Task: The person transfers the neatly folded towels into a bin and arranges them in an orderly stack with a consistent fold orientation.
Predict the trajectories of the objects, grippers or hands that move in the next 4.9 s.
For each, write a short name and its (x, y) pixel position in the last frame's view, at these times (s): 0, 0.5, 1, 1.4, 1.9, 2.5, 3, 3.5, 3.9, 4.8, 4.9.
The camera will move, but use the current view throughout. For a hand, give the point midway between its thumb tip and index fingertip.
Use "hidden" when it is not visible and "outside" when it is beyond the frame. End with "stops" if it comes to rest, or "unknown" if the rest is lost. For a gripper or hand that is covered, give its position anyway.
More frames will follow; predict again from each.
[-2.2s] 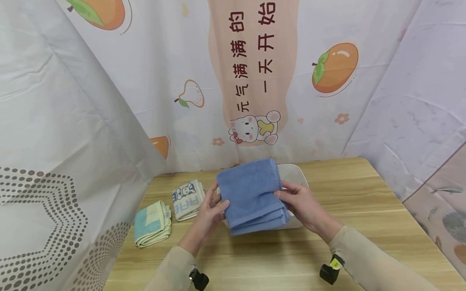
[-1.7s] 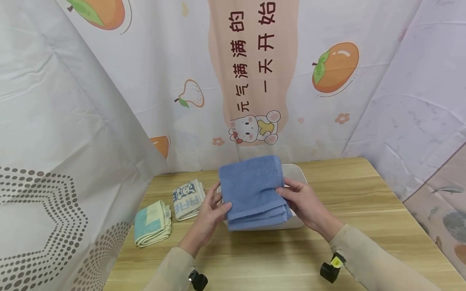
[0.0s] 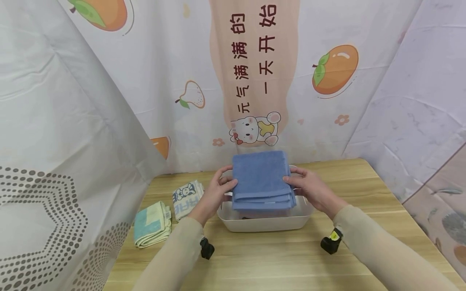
folded blue towel: (262, 181) (262, 180) (262, 184) (263, 187) (263, 192) (262, 194) stops
left hand: (233, 173) (236, 174) (239, 178) (240, 180) (241, 187) (240, 192) (240, 193) (242, 197) (240, 198) (235, 193) (233, 190)
right hand: (283, 175) (282, 174) (281, 177) (282, 180) (281, 186) (280, 191) (279, 192) (280, 196) (281, 197) (286, 193) (288, 192)

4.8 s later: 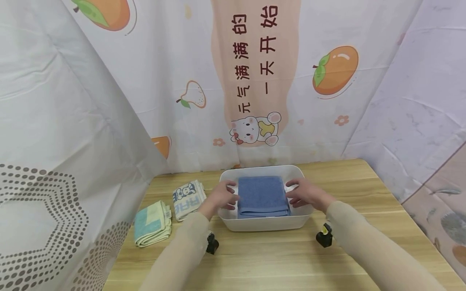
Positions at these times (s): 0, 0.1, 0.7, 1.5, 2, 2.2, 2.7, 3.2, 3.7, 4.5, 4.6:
left hand: (236, 192) (234, 190) (222, 184) (204, 184) (194, 186) (191, 188) (185, 189) (179, 192) (173, 196) stops
right hand: (287, 193) (288, 191) (294, 185) (305, 183) (308, 186) (308, 189) stops

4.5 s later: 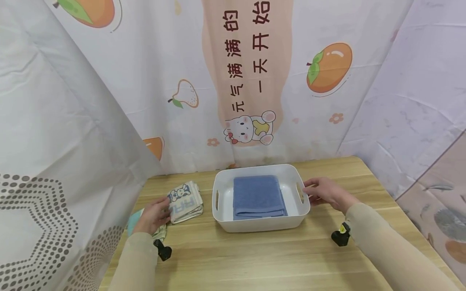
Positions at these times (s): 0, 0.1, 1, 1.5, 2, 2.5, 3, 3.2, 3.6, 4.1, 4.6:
cream towel with blue cartoon print: (185, 201) (185, 202) (190, 201) (193, 201) (196, 200) (197, 198) (195, 196) (194, 195) (189, 191) (187, 181) (193, 175)
left hand: (164, 200) (164, 201) (170, 202) (175, 203) (185, 205) (184, 202) (180, 195) (179, 193) (174, 187) (174, 177) (178, 170)

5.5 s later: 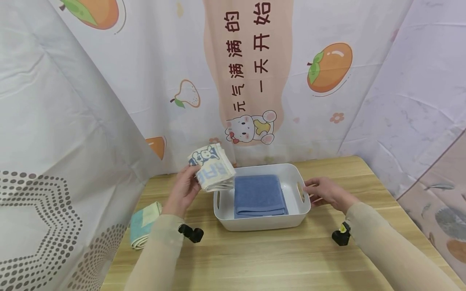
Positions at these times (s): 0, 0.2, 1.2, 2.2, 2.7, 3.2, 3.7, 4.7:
cream towel with blue cartoon print: (212, 167) (215, 167) (227, 169) (240, 172) (247, 174) (252, 178) (255, 184) (255, 185)
left hand: (199, 164) (202, 164) (213, 165) (227, 167) (233, 168) (238, 171) (241, 177) (234, 174)
right hand: (303, 190) (303, 190) (303, 188) (285, 177) (274, 178) (269, 177) (271, 178) (273, 182)

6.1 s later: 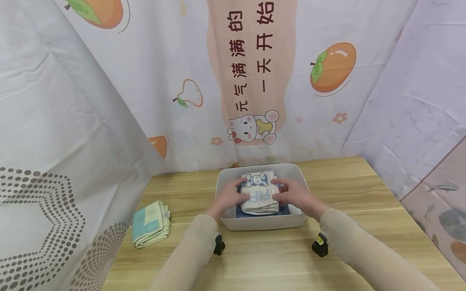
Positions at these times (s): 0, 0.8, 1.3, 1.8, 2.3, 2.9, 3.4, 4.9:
left hand: (247, 188) (248, 191) (247, 193) (246, 195) (242, 195) (231, 191) (212, 189) (159, 198)
right hand: (271, 190) (271, 195) (272, 196) (272, 196) (276, 194) (287, 187) (296, 182) (305, 188)

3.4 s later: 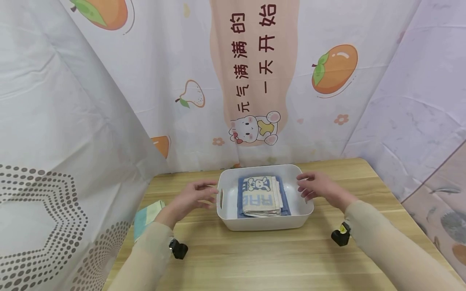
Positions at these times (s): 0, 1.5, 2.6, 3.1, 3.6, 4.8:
teal and pale yellow towel: (147, 218) (147, 218) (147, 218) (147, 218) (155, 222) (166, 222)
left hand: (214, 189) (160, 197) (139, 210) (133, 212) (133, 213) (145, 217)
right hand: (297, 183) (306, 189) stops

